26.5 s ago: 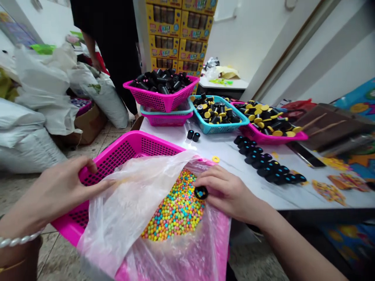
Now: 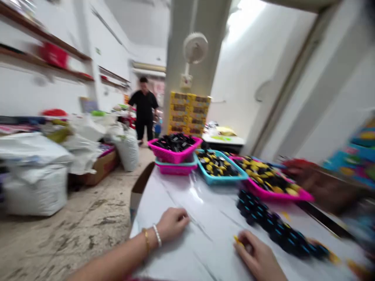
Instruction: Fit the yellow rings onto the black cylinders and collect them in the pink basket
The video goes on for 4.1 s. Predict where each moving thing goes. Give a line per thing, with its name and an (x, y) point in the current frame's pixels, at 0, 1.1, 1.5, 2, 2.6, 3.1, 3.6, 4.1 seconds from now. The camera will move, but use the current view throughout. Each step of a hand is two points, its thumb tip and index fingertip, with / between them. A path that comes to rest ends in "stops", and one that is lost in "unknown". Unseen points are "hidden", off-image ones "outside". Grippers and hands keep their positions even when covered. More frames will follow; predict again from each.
yellow plastic ring: hidden outside (240, 266) (214, 241) (214, 240) (214, 239) (213, 242) (215, 249)
black cylinder: hidden (241, 204) (212, 240) (209, 242) (209, 241) (212, 245) (214, 248) (213, 249)
left hand: (189, 223)/(190, 228) (241, 210)/(244, 204) (214, 244)/(216, 236) (215, 252)/(213, 246) (212, 251)/(213, 248) (219, 241)/(223, 253) (217, 255)/(221, 254) (218, 263)/(211, 252)

